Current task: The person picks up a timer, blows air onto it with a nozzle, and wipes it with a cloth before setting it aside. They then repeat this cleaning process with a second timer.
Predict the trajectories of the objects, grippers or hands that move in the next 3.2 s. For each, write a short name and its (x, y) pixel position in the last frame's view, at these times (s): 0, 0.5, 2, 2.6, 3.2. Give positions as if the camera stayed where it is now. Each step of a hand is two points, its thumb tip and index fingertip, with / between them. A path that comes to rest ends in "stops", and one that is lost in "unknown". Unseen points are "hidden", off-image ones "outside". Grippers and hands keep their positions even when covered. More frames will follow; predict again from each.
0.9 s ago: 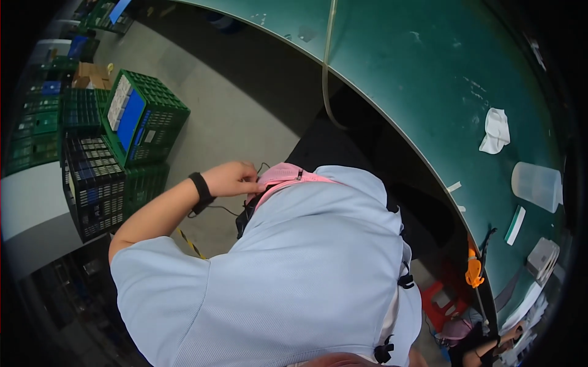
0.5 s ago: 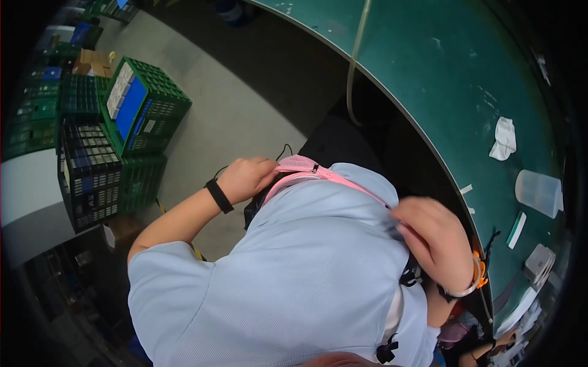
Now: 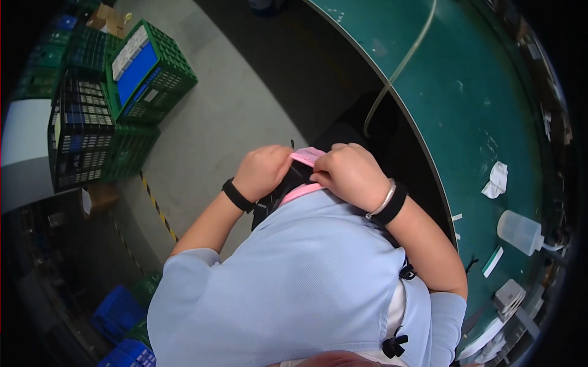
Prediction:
left hand: (291, 158)/(291, 153) (312, 150)/(311, 145) (330, 151)/(331, 146) (326, 186)/(344, 183) (329, 202)/(343, 187)
right hand: (318, 178)/(320, 174) (335, 172)/(338, 169) (352, 230)/(351, 221) (348, 219)/(346, 210) (355, 226)/(354, 213)

